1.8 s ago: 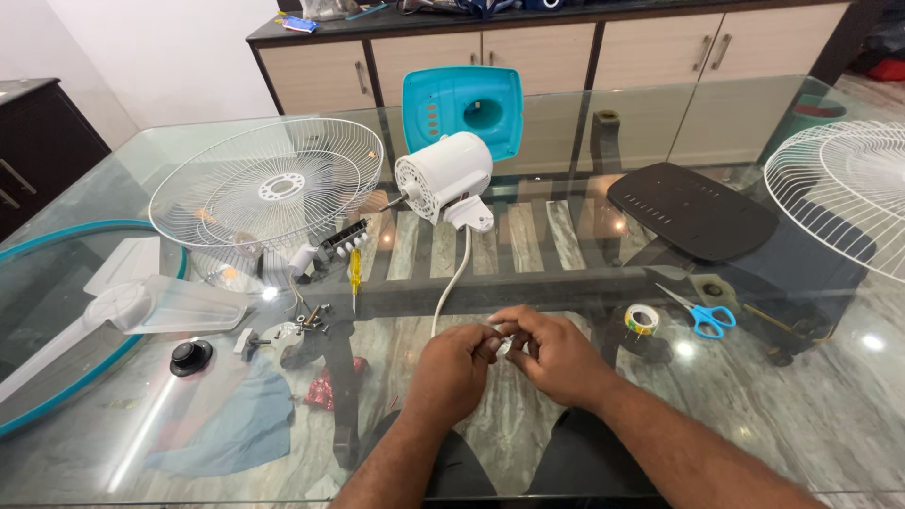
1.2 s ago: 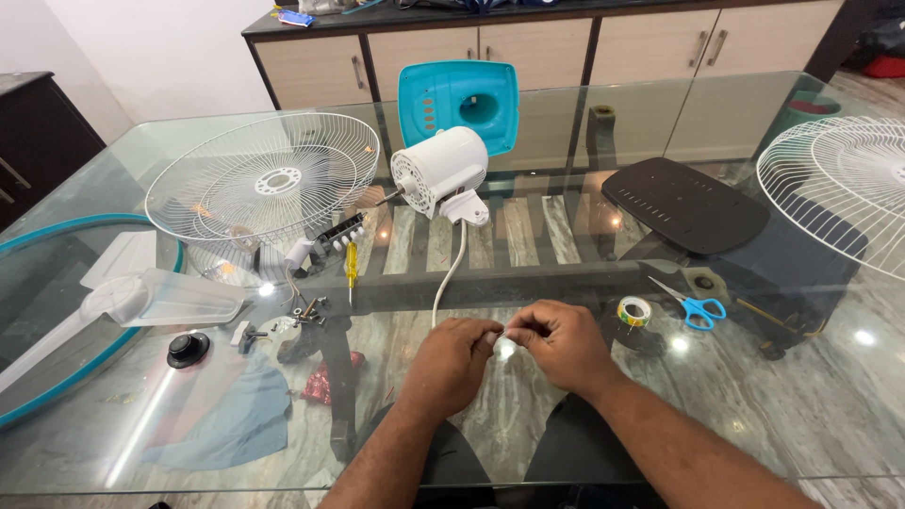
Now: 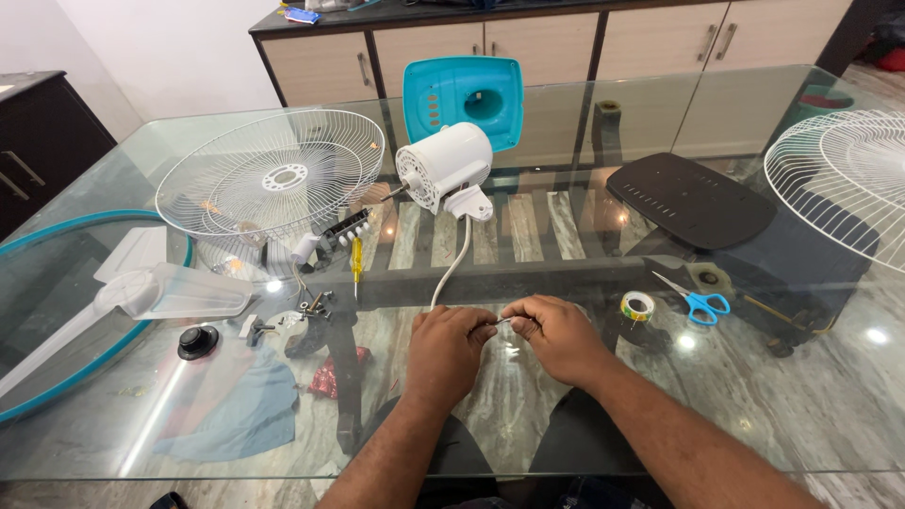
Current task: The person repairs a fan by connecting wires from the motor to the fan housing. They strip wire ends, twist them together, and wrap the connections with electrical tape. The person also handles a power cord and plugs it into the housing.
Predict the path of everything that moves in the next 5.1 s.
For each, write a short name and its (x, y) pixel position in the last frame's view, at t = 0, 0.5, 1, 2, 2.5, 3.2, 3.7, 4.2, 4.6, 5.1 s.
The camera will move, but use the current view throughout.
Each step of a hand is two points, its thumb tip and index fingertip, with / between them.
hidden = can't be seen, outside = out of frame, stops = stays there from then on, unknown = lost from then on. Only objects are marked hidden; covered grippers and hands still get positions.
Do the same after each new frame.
teal plastic fan base: (464, 100) (464, 100) (464, 100) (464, 100) (464, 100) (464, 100) (508, 85) (562, 135) (597, 153) (512, 201)
white fan motor: (444, 165) (444, 165) (444, 165) (444, 165) (444, 165) (444, 165) (455, 132) (413, 134) (440, 86) (440, 86)
white motor cable with wire ends: (438, 290) (440, 288) (436, 280) (483, 258) stops
left hand: (497, 328)/(492, 322) (499, 341)/(493, 333) (454, 342)/(448, 339) (418, 265)/(412, 245) (404, 177)/(380, 135) (454, 188)/(437, 145) (442, 178)/(427, 138) (420, 203)/(410, 181) (444, 213)/(421, 171) (399, 173)/(401, 182)
right hand: (510, 320)/(508, 317) (515, 321)/(518, 330) (514, 328)/(516, 334) (576, 251)/(579, 233) (619, 196)/(625, 175) (549, 152)/(534, 114) (548, 139)/(553, 114) (624, 134)/(625, 121) (632, 167)/(632, 159) (555, 203)/(544, 197)

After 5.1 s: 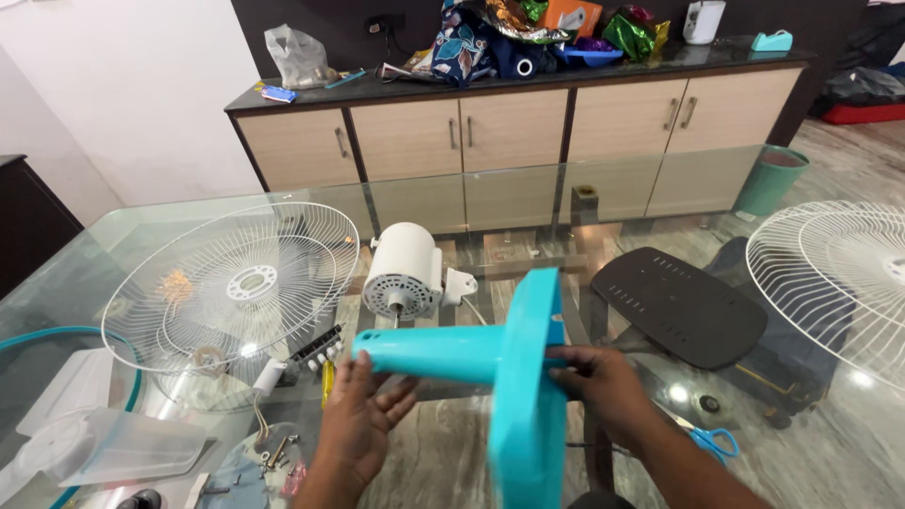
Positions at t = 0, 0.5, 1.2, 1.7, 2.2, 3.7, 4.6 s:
teal plastic fan base: (502, 368) (537, 350) (629, 283) (634, 267) (645, 249) (671, 267) (638, 294)
white motor cable with wire ends: (477, 314) (477, 314) (477, 314) (464, 355) (464, 396) (488, 355) (441, 359)
left hand: (360, 356)/(366, 348) (382, 349)/(378, 355) (537, 433)/(529, 380) (511, 436)/(498, 413) (390, 315)/(369, 326) (568, 420)/(567, 399) (446, 391)/(444, 394)
right hand: (555, 374)/(541, 361) (651, 422)/(572, 368) (627, 393)/(641, 381) (658, 374)/(674, 374) (656, 367)/(675, 365) (648, 372)/(667, 364) (694, 379)/(701, 363)

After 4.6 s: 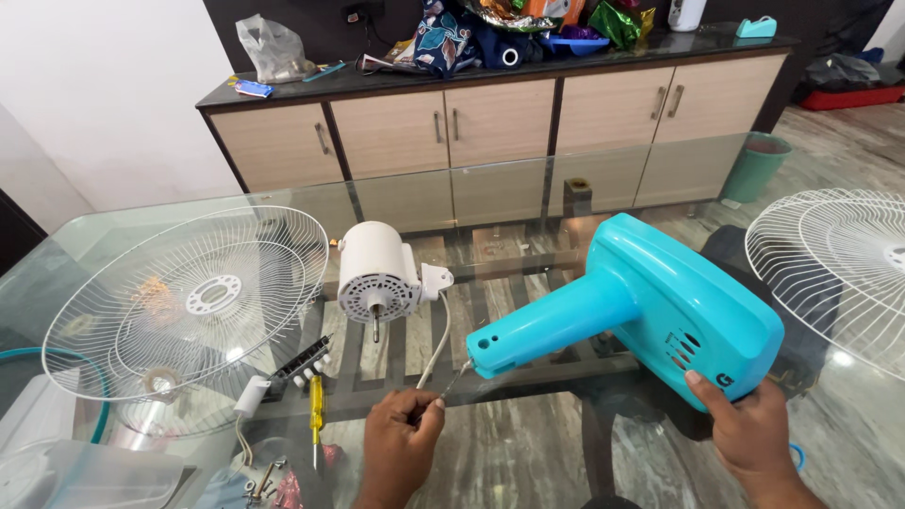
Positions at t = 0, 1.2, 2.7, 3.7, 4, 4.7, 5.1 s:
teal plastic fan base: (643, 304) (641, 288) (634, 279) (672, 299) (710, 300) (717, 307) (729, 304)
white motor cable with wire ends: (431, 368) (445, 319) (450, 318) (470, 348) (513, 357) (509, 340) (524, 312)
left hand: (437, 403)/(436, 406) (443, 336)/(448, 350) (448, 337)/(449, 349) (475, 414)/(488, 388) (498, 365)/(502, 354) (480, 355)/(491, 342) (481, 331)/(499, 325)
right hand: (692, 379)/(698, 362) (711, 325)/(711, 298) (706, 299)/(705, 271) (734, 354)/(744, 324) (755, 378)/(771, 365) (739, 393)/(760, 383) (753, 391)/(773, 378)

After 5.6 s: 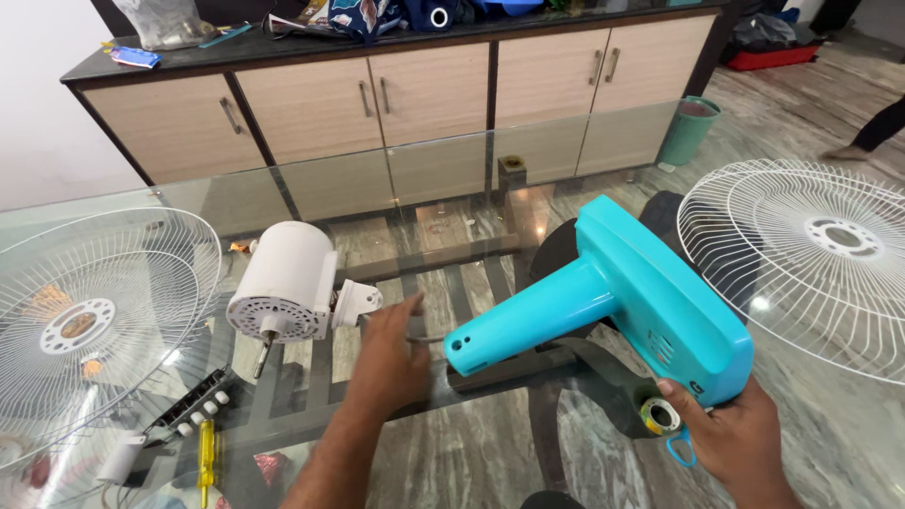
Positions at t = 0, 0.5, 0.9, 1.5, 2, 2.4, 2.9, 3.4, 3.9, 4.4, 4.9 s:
teal plastic fan base: (632, 300) (544, 304) (519, 278) (516, 257) (518, 266) (490, 290) (439, 306) (408, 337) (379, 359) (373, 388) (373, 388)
white fan motor: (284, 283) (279, 283) (273, 282) (265, 284) (270, 279) (294, 246) (278, 258) stops
white motor cable with wire ends: (428, 339) (337, 307) (337, 307) (337, 307) (337, 307) (337, 307) (337, 307) (447, 341) (430, 401) (428, 408) (409, 433)
left hand: (426, 348)/(422, 301) (349, 328)/(343, 305) (300, 338)/(267, 273) (277, 340)/(253, 281) (278, 338)/(260, 275) (292, 304)/(282, 242) (291, 303)/(290, 278) (373, 394)/(346, 388) (329, 405)/(301, 392) (336, 421)/(306, 413) (435, 434)/(448, 420)
right hand: (666, 386)/(689, 366) (564, 396)/(592, 380) (522, 352)/(552, 346) (523, 324)/(544, 310) (522, 351)/(543, 332) (464, 403)/(501, 353) (446, 426)/(432, 392) (489, 360)/(493, 366) (461, 416)/(461, 440) (466, 418)/(451, 426) (457, 463)/(461, 454)

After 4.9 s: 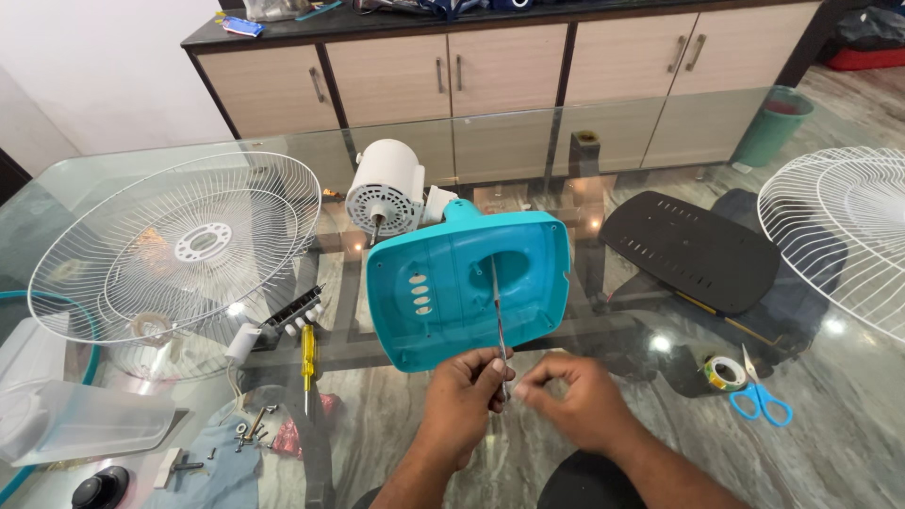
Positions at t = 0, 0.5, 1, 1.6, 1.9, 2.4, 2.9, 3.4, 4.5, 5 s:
left hand: (500, 362)/(511, 355) (515, 378)/(516, 351) (514, 367)/(521, 360) (503, 358)/(504, 354) (509, 360)/(507, 354) (520, 362)/(515, 361) (519, 358)/(516, 361) (507, 353)/(512, 361) stops
right hand: (519, 389)/(522, 385) (527, 391)/(524, 376) (518, 402)/(521, 392) (517, 405)/(527, 403) (519, 394)/(520, 382) (529, 393)/(537, 395) (534, 399)/(541, 396) (532, 440)/(538, 430) (525, 428)/(555, 441) (529, 427)/(557, 440)

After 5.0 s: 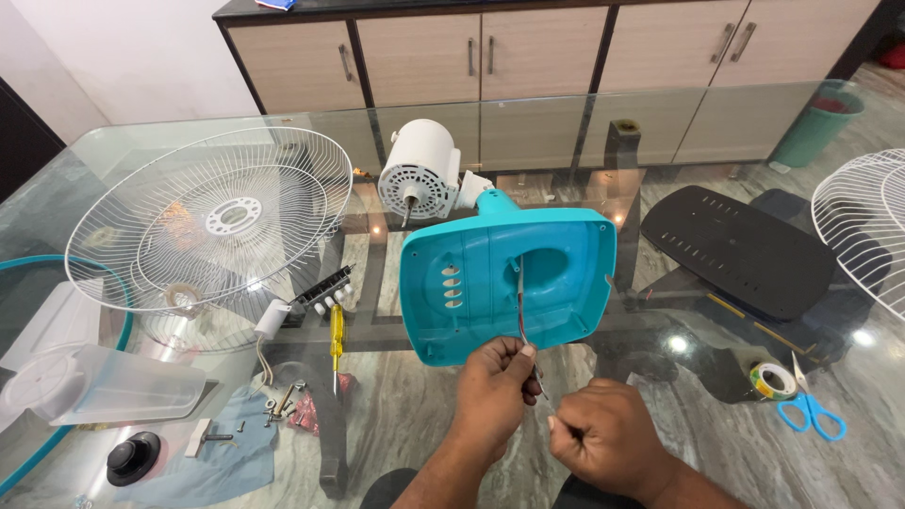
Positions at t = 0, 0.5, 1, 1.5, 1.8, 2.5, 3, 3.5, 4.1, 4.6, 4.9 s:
left hand: (531, 345)/(539, 359) (527, 342)/(537, 353) (543, 363)/(538, 340) (545, 364)/(536, 343) (546, 366)/(539, 351) (527, 345)/(534, 341) (529, 347)/(540, 344) (525, 342)/(536, 349) (527, 346)/(536, 353) stops
right hand: (550, 422)/(578, 437) (545, 423)/(572, 434) (549, 406)/(558, 411) (550, 415)/(576, 434) (551, 424)/(578, 438) (548, 414)/(576, 425) (538, 361)/(535, 367) (535, 362)/(530, 377) (541, 361)/(535, 381) (535, 367)/(535, 377) (536, 368)/(534, 377)

